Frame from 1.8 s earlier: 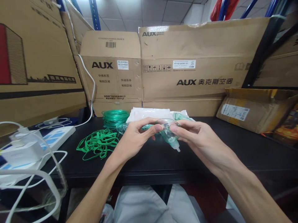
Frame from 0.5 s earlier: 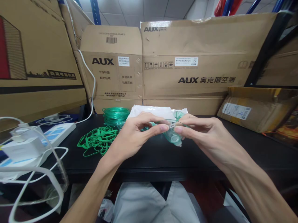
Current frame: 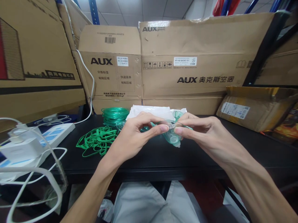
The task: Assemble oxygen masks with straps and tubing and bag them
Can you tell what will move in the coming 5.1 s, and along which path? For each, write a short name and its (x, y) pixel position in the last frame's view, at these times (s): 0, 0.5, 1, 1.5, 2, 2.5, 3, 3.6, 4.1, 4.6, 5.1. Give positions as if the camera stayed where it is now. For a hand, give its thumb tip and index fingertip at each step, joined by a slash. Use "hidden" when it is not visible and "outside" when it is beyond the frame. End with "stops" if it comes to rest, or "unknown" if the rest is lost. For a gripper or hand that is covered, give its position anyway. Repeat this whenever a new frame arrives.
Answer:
clear green oxygen mask: (172, 134) (168, 134) (170, 136) (168, 133) (168, 134) (168, 134) (165, 136) (160, 132) (159, 140) (158, 140) (173, 140)
green elastic strap: hidden hidden hidden hidden hidden hidden hidden hidden (107, 140) (114, 116) (151, 138)
left hand: (168, 129)/(169, 127) (169, 128)/(164, 129) (171, 135)/(169, 130) (172, 134)/(167, 134) (171, 137)/(167, 136) (171, 134)/(169, 135) (169, 131)/(166, 133) (157, 125)/(155, 128) (112, 132)/(109, 133) (121, 106)/(121, 108) (154, 128)/(154, 130)
right hand: (177, 132)/(173, 133) (171, 135)/(171, 131) (173, 137)/(176, 134) (169, 135)/(171, 133) (169, 137)/(172, 136) (170, 136)/(170, 135) (167, 132)/(170, 135) (158, 135)/(155, 126) (162, 145)/(158, 134) (161, 145)/(158, 134) (176, 144)/(171, 134)

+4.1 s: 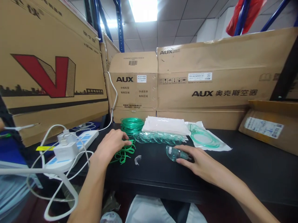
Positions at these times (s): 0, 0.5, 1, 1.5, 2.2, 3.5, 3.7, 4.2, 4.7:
clear green oxygen mask: (176, 154) (175, 154) (190, 155) (188, 156) (190, 157) (190, 157) (190, 157) (194, 145) (190, 139)
green elastic strap: (127, 149) (138, 128) (170, 152) (167, 154) (169, 160) (176, 157) (173, 159) (165, 161) (173, 157)
left hand: (131, 141)/(129, 142) (144, 119)/(143, 121) (174, 142)/(173, 144) (167, 142)/(164, 143) (170, 155)/(169, 158) (179, 151)/(175, 151) (178, 149)/(175, 153) (179, 146)/(179, 147) (182, 145)/(184, 146)
right hand: (179, 159)/(174, 147) (179, 160)/(174, 147) (194, 160)/(187, 148) (179, 159)/(174, 158) (174, 158)/(172, 163) (178, 147)/(177, 148) (179, 146)/(179, 146) (193, 149)/(192, 140) (190, 138)/(187, 131)

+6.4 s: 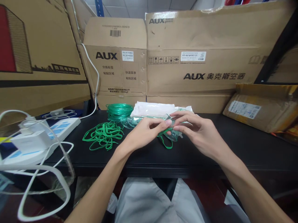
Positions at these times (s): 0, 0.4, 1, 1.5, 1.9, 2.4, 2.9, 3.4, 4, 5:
clear green oxygen mask: (173, 128) (175, 132) (174, 134) (175, 128) (172, 141) (171, 163) (175, 161) (175, 158) (181, 126) hidden
green elastic strap: (166, 140) (167, 140) (174, 134) (165, 144) (163, 144) (172, 185) (180, 178) (184, 172) (166, 135) (174, 140)
left hand: (173, 122)/(171, 135) (171, 125)/(171, 137) (170, 130)/(169, 139) (170, 124)/(169, 136) (160, 128)/(160, 131) (164, 141)/(167, 139) (166, 141)/(169, 140) (166, 124)/(166, 132) (169, 121)/(169, 128) (174, 125)/(175, 129)
right hand: (175, 127)/(174, 130) (178, 126)/(177, 131) (191, 118)/(190, 119) (174, 133)/(171, 119) (173, 138)/(175, 141) (168, 157)/(163, 143) (174, 169)/(165, 158) (175, 167)/(166, 156) (176, 123)/(175, 126) unknown

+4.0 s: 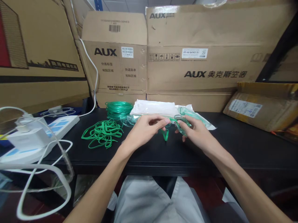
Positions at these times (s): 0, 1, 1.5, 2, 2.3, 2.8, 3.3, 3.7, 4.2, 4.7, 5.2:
clear green oxygen mask: (182, 124) hidden hidden (184, 123) (185, 123) (184, 123) (178, 121) (175, 129) (173, 128) (172, 129) (164, 125)
green elastic strap: (167, 133) (174, 138) (175, 139) (175, 139) (176, 139) (174, 138) (167, 134) (169, 137) (170, 134) (170, 131) (169, 118)
left hand: (170, 119)/(170, 126) (174, 123)/(175, 127) (174, 123)/(175, 128) (174, 122)/(175, 128) (172, 121)/(173, 128) (173, 123)/(174, 129) (169, 118)/(170, 126) (173, 117)/(172, 128) (172, 118)/(172, 124) (175, 126)/(175, 121) (166, 122)/(165, 117)

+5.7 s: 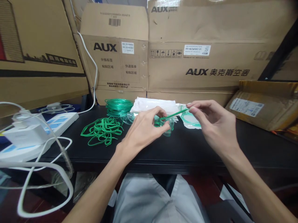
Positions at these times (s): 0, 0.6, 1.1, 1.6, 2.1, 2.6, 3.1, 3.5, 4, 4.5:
clear green oxygen mask: (165, 125) (163, 118) (163, 116) (170, 122) (181, 120) (188, 132) (184, 137) stops
green elastic strap: (169, 117) (163, 118) (164, 134) (169, 139) (170, 137) (164, 137) (160, 140) stops
coil of green tubing: hidden hidden hidden hidden hidden hidden (122, 102) (119, 96) (112, 83) (112, 77)
left hand: (168, 123)/(167, 119) (160, 108)/(155, 99) (161, 110)/(160, 102) (169, 113)/(171, 108) (175, 116)/(175, 112) (149, 125)/(146, 126) (126, 103)/(125, 101) (121, 94)/(120, 95) (107, 72)/(107, 76) (107, 61)/(109, 69)
right hand: (193, 109)/(192, 109) (168, 124)/(179, 114) (174, 124)/(169, 125) (177, 116)/(172, 116) (174, 117)/(176, 108) (185, 135)/(183, 125) (181, 140)/(177, 132) stops

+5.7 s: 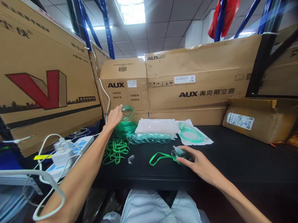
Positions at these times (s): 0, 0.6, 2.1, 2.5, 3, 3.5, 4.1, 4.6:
clear green oxygen mask: (181, 155) (212, 148) (176, 156) (182, 157) (181, 150) (180, 155) (179, 147) (177, 149)
green elastic strap: (161, 158) (200, 177) (179, 184) (192, 186) (197, 182) (183, 182) (196, 167) (187, 172)
coil of green tubing: (126, 112) (165, 150) (163, 157) (168, 169) (170, 169) (163, 160) (160, 157) (161, 157)
left hand: (123, 106)/(124, 111) (161, 153)/(159, 152) (160, 176)/(161, 171) (144, 152)/(158, 151) (150, 160)/(152, 161) (158, 160)/(162, 161) (160, 144)/(162, 145) (162, 146)/(164, 149)
right hand: (178, 157)/(176, 150) (208, 149)/(203, 141) (172, 159)/(171, 157) (178, 160)/(178, 160) (174, 151)/(173, 146) (175, 158)/(175, 157) (176, 150)/(172, 141) (172, 153)/(170, 143)

